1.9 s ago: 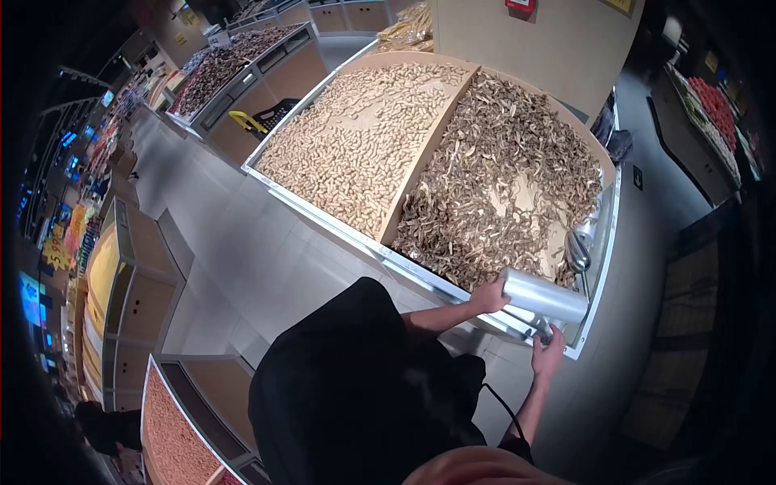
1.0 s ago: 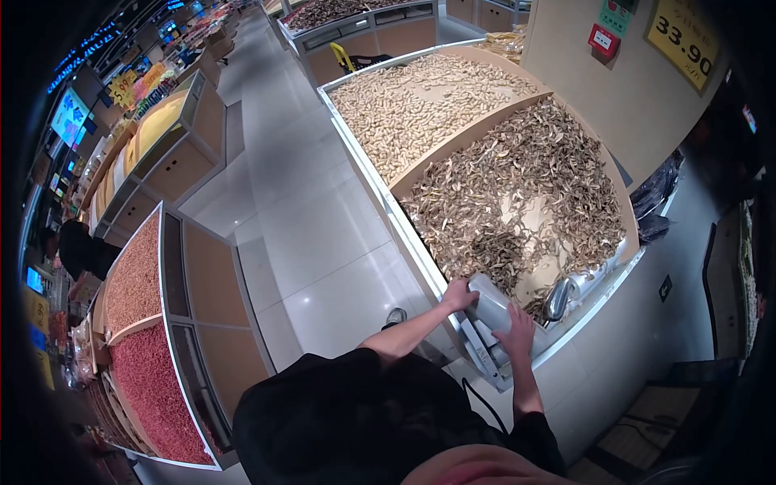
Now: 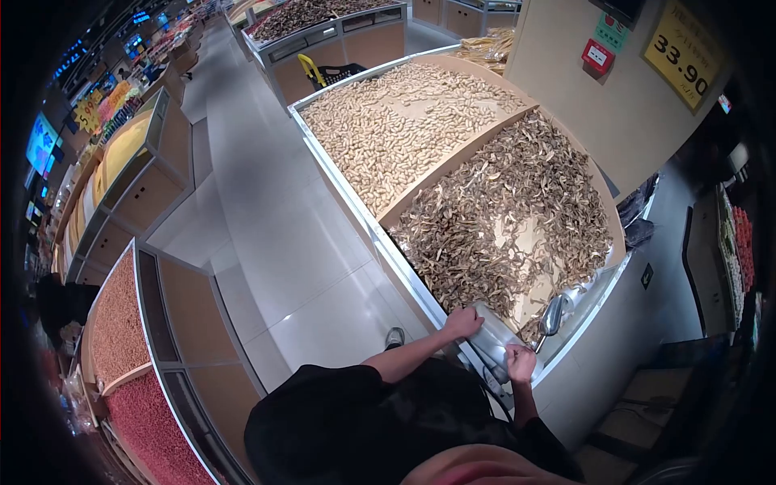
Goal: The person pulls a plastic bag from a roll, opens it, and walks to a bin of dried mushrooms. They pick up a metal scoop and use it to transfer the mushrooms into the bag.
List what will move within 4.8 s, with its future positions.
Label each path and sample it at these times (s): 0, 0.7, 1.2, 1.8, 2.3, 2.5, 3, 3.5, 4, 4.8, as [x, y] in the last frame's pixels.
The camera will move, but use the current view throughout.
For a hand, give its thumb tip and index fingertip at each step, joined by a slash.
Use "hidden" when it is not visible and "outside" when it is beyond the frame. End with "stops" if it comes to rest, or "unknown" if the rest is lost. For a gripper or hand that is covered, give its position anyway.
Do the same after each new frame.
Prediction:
roll of plastic bags: [496, 335] [512, 337] [516, 335] [525, 341] [525, 341] [510, 338] [506, 338] [501, 337] stops
clear plastic bag: hidden hidden [502, 348] [488, 357] [485, 357] [475, 357] [512, 399] [472, 385] [463, 382] [463, 389]
left hand: [482, 318]/[472, 320] [504, 332]/[505, 333] [492, 335]/[493, 338] [471, 322]/[470, 334] [480, 362]/[479, 358] [459, 363]/[459, 354] [492, 419]/[494, 425] [452, 376]/[435, 373] [463, 378]/[451, 374] [460, 378]/[451, 373]
right hand: [510, 350]/[510, 348] [515, 356]/[519, 347] [507, 368]/[523, 344] [506, 357]/[501, 358] [520, 347]/[515, 341] [505, 345]/[511, 319] [499, 350]/[509, 314] [500, 349]/[509, 314] [492, 345]/[506, 315] [509, 338]/[507, 318]

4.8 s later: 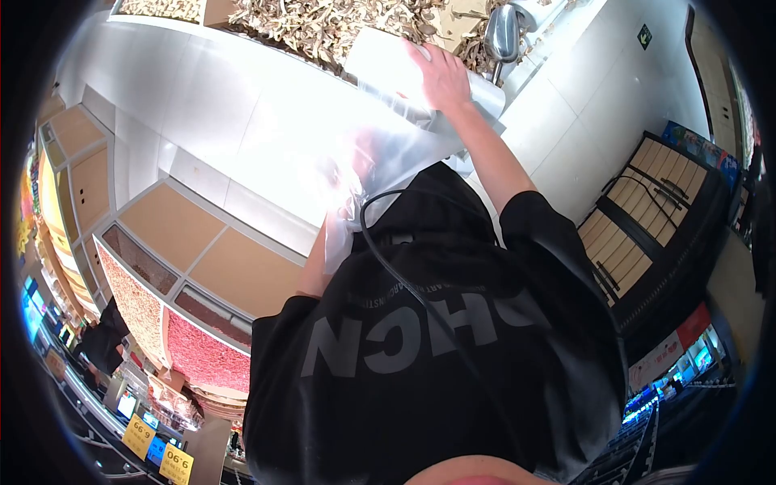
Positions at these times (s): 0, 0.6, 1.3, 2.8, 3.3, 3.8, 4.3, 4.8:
clear plastic bag: [376, 164] [360, 173] [303, 269] [320, 190] [212, 189] [82, 168] [58, 177] hidden
left hand: [362, 150]/[352, 146] [389, 165]/[379, 156] [313, 285]/[312, 275] [297, 218]/[290, 202] [188, 207]/[197, 183] [129, 181]/[132, 185] [73, 170]/[70, 167] [58, 127]/[62, 119]
right hand: [427, 72]/[409, 43] [398, 86]/[400, 42] [398, 104]/[420, 59] [391, 224]/[382, 214] [210, 162]/[216, 160] [87, 194]/[92, 196] [55, 170]/[57, 172] unknown

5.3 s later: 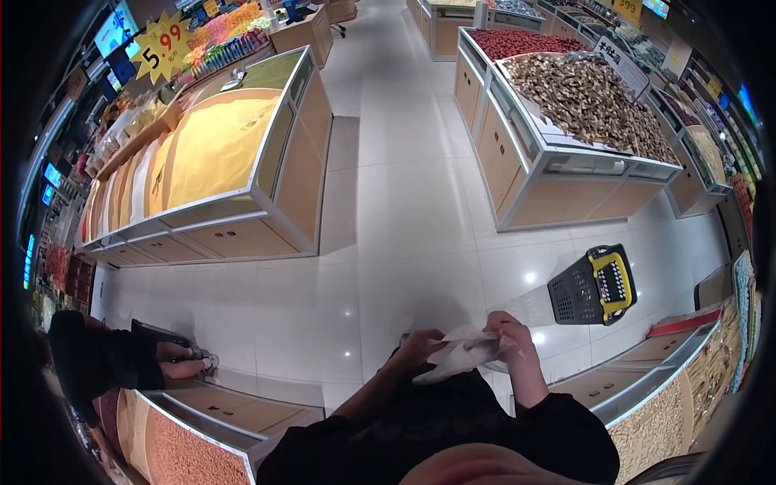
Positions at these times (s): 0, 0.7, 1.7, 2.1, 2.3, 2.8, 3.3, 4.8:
clear plastic bag: [461, 354] [461, 134] [446, 48] [468, 40] [472, 38] [477, 39] [473, 41] [467, 55]
left hand: [444, 344]/[444, 337] [408, 123]/[412, 127] [433, 40]/[432, 43] [450, 32]/[450, 34] [459, 31]/[459, 33] [472, 35]/[473, 37] [472, 36]/[471, 38] [460, 53]/[463, 50]
right hand: [498, 326]/[490, 329] [504, 118]/[504, 122] [488, 54]/[485, 56] [493, 39]/[492, 41] [494, 40]/[493, 43] [490, 42]/[487, 44] [491, 45]/[490, 47] [474, 56]/[477, 56]

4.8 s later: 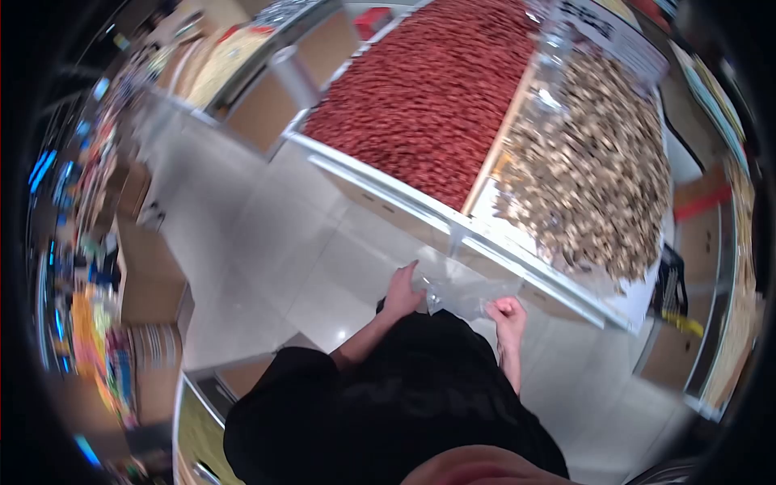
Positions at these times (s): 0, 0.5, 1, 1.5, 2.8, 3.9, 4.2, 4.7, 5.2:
clear plastic bag: [458, 298] [379, 312] [356, 384] [458, 440] [671, 352] [703, 176] [707, 140] [699, 112] [670, 61]
left hand: [423, 288]/[415, 265] [383, 335]/[383, 336] [346, 370]/[347, 371] [459, 427]/[462, 426] [676, 337]/[674, 337] [702, 169]/[700, 167] [702, 141]/[702, 135] [695, 110]/[691, 105] [667, 63]/[660, 57]
right hand: [487, 307]/[495, 304] [381, 322]/[381, 314] [368, 387]/[371, 377] [486, 424]/[482, 419] [674, 374]/[669, 375] [708, 186]/[704, 186] [714, 149]/[713, 145] [706, 113]/[703, 112] [673, 57]/[671, 55]

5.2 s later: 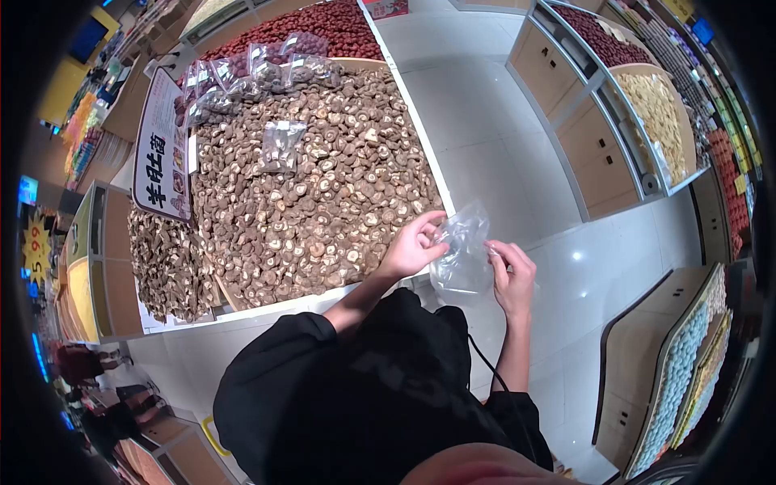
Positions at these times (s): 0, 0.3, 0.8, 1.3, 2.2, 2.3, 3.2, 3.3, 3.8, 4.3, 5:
clear plastic bag: [462, 252] [502, 220] [549, 176] [501, 259] [439, 432] [432, 449] outside outside outside [178, 473] outside
left hand: [446, 247]/[445, 219] [464, 189]/[470, 191] [530, 184]/[528, 176] [472, 272]/[480, 281] [446, 457]/[440, 454] [440, 466]/[433, 464] outside outside outside outside outside
right hand: [496, 254]/[490, 246] [533, 187]/[528, 189] [567, 169]/[560, 171] [505, 226]/[513, 227] [410, 424]/[413, 417] [403, 446]/[405, 441] outside outside outside [163, 465]/[166, 466] outside

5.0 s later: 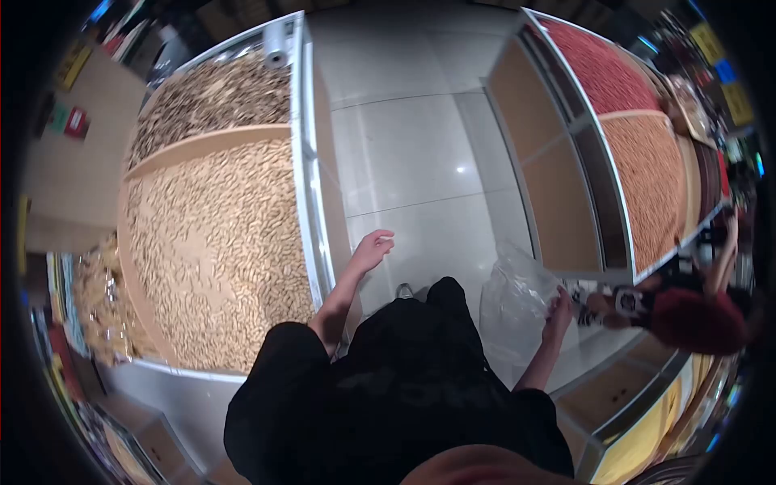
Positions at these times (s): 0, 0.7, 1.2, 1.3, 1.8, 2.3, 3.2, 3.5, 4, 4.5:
clear plastic bag: [519, 306] [468, 83] [451, 46] [438, 38] [434, 26] [455, 77] [495, 228] [523, 319] [502, 434] outside
metal scoop: hidden [238, 53] [238, 53] hidden hidden hidden [585, 176] [604, 336] [544, 482] outside
left hand: [392, 243]/[393, 236] [284, 69]/[285, 70] [260, 42]/[259, 42] [268, 44]/[267, 45] [260, 27]/[256, 25] unknown
right hand: [563, 291]/[556, 287] [500, 60]/[497, 63] [475, 34]/[476, 42] [463, 28]/[460, 34] [460, 27]/[456, 31] unknown

